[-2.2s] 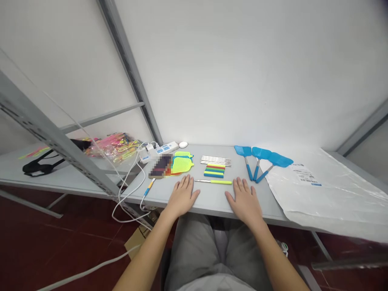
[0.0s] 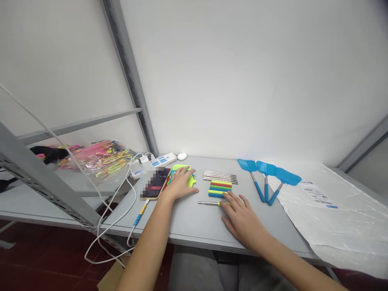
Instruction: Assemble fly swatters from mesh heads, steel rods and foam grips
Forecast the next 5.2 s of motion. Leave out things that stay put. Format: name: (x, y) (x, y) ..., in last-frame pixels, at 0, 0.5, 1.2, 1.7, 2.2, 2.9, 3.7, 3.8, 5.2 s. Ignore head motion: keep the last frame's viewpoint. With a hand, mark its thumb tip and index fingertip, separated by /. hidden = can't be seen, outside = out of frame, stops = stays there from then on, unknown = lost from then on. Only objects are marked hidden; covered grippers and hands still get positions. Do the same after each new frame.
steel rod with yellow-green grip: (217, 204) (217, 204) (209, 203) (222, 197) (264, 168) (258, 170) (244, 189) (243, 190) (249, 174)
yellow-green mesh swatter head: (187, 179) (187, 179) (187, 179) (189, 180) (191, 178) (206, 151) (222, 194) (222, 193) (230, 168)
left hand: (197, 191)/(196, 171) (193, 193)/(190, 170) (194, 188)/(195, 175) (194, 185)/(198, 180) (194, 183)/(196, 180) (203, 152)/(203, 149) (234, 190)/(232, 194) (233, 188)/(233, 194) (232, 165)/(232, 167)
right hand: (224, 216)/(220, 205) (220, 221)/(212, 210) (221, 209)/(214, 204) (226, 200)/(220, 198) (261, 170)/(259, 167) (259, 173)/(257, 169) (248, 190)/(248, 186) (247, 191)/(247, 186) (252, 176)/(253, 174)

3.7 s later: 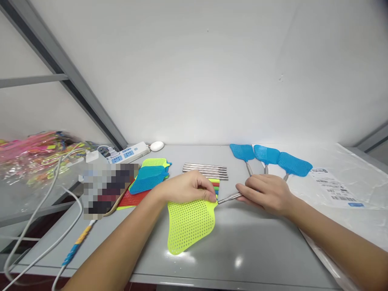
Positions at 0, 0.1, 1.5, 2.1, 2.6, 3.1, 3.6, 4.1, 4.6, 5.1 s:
steel rod with yellow-green grip: (234, 196) (230, 196) (248, 169) (245, 170) (259, 159) (247, 169) (255, 174) (265, 178) (285, 198) (272, 197)
yellow-green mesh swatter head: (191, 224) (190, 224) (208, 173) (205, 170) (199, 149) (188, 160) (186, 162) (188, 159) (209, 163) (209, 160)
left hand: (217, 202)/(215, 206) (217, 200)/(216, 206) (215, 162)/(216, 164) (214, 163)/(213, 162) (161, 143)/(198, 139) (213, 163)/(224, 166) (226, 172)/(235, 171) (227, 170)/(242, 177) (238, 182)/(256, 184) (234, 176)/(255, 186)
right hand: (239, 196)/(240, 191) (238, 198)/(238, 191) (247, 175)/(248, 171) (242, 176)/(243, 173) (253, 169)/(249, 166) (248, 180)/(241, 173) (247, 183)/(239, 184) (247, 184)/(246, 201) (244, 185)/(242, 207) (239, 184)/(243, 202)

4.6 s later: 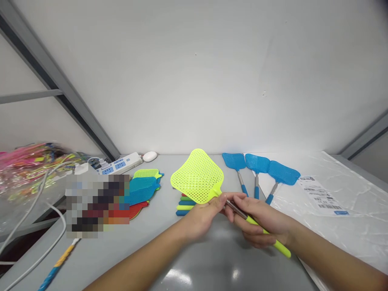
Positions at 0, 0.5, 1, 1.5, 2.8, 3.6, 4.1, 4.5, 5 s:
steel rod with yellow-green grip: (249, 219) (245, 218) (255, 220) outside (186, 201) outside (186, 204) (190, 185) (196, 186)
yellow-green mesh swatter head: (198, 176) (198, 174) (195, 178) outside (22, 162) hidden outside outside outside
left hand: (225, 194)/(245, 196) (222, 189)/(242, 198) (222, 191)/(236, 186) outside (105, 173)/(121, 178) outside (119, 175)/(137, 178) (177, 170)/(189, 181) (188, 180)/(195, 181)
right hand: (232, 197)/(230, 220) (227, 197)/(232, 215) (234, 201)/(237, 220) outside (247, 223)/(251, 225) outside (298, 253)/(296, 247) (276, 236)/(276, 234) (302, 238)/(296, 230)

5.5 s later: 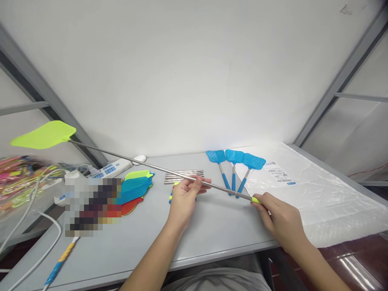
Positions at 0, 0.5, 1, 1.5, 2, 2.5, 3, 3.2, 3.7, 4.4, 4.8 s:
steel rod with yellow-green grip: (185, 177) (172, 187) (191, 187) (209, 194) (223, 203) (220, 211) (208, 216) (205, 215) (205, 217) (221, 186) (229, 176)
yellow-green mesh swatter head: (46, 135) (49, 141) (49, 163) (62, 198) (139, 198) (154, 200) (155, 190) (159, 182) (163, 170) (231, 140) (220, 149)
left hand: (207, 181)/(209, 183) (212, 192)/(210, 200) (134, 172)/(148, 177) (89, 191)/(106, 188) (155, 195)/(165, 198) (176, 197)/(181, 209) (182, 199)/(191, 221) (183, 193)/(192, 216) (183, 193)/(199, 206) (227, 166)/(225, 176) (228, 163)/(225, 167)
right hand: (254, 203)/(251, 200) (249, 207)/(246, 204) (261, 202)/(258, 199) (267, 197)/(265, 195) (250, 206)/(245, 202) (233, 214)/(233, 209) (212, 222)/(216, 237) (208, 221)/(211, 243) (207, 219)/(202, 234) (217, 199)/(222, 213) (247, 189)/(249, 196)

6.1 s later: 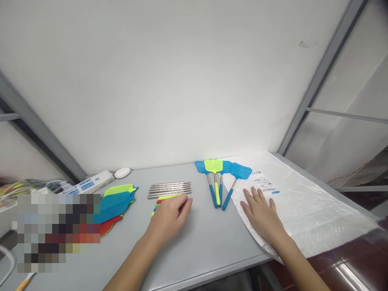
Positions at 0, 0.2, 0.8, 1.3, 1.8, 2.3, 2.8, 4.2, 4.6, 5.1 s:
steel telescopic rod: hidden hidden hidden (174, 185) (167, 171) (170, 209) (175, 207) (195, 242) (190, 252) (205, 230)
yellow-green foam grip: (167, 214) (167, 214) (167, 214) (167, 214) (167, 214) (159, 219) (159, 220) (168, 244) (169, 251) (163, 243)
blue foam grip: (165, 220) (165, 220) (165, 220) (165, 220) (165, 220) (165, 220) (166, 229) (168, 224) stops
left hand: (189, 200)/(182, 213) (161, 224)/(155, 240) (149, 236)/(156, 224) (149, 236)/(155, 230) (149, 236)/(156, 228) (148, 235)/(155, 230) (149, 236)/(156, 231) (160, 251)/(161, 258) (160, 258)/(165, 256) (163, 247)/(167, 243)
right hand: (244, 201)/(245, 190) (245, 203)/(245, 193) (174, 187)/(176, 187) (165, 187)/(168, 187) (166, 174)/(167, 174) (163, 213)/(165, 213) (164, 219)/(167, 215) (188, 244)/(177, 241) (181, 255)/(171, 253) (181, 238)/(188, 239)

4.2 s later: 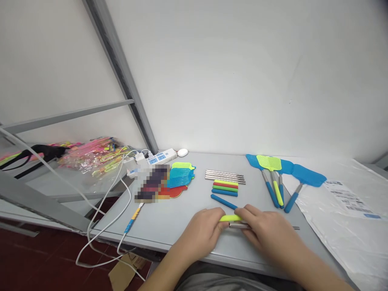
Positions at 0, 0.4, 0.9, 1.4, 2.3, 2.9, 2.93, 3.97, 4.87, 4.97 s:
yellow-green mesh swatter head: (182, 166) (182, 166) (182, 166) (182, 166) (182, 166) (180, 167) (181, 167) hidden (259, 201) (259, 201)
steel telescopic rod: (258, 227) (251, 234) (272, 220) (271, 212) (188, 183) (180, 177) (180, 177) (183, 176) (275, 205) (288, 210)
yellow-green foam grip: (229, 218) (230, 225) (224, 216) (225, 216) (183, 198) (174, 198) (175, 198) (177, 200) (246, 221) (256, 222)
left hand: (224, 221)/(223, 227) (222, 227)/(226, 227) (227, 219)/(226, 217) (227, 220)/(225, 216) (182, 196)/(186, 202) (178, 189)/(182, 194) (178, 190)/(182, 195) (183, 195)/(185, 199) (262, 222)/(264, 226) (273, 223)/(272, 230)
right hand: (249, 226)/(237, 219) (242, 233)/(231, 227) (246, 218)/(250, 222) (242, 215)/(249, 219) (184, 167)/(176, 164) (193, 168)/(195, 169) (194, 168)/(196, 170) unknown

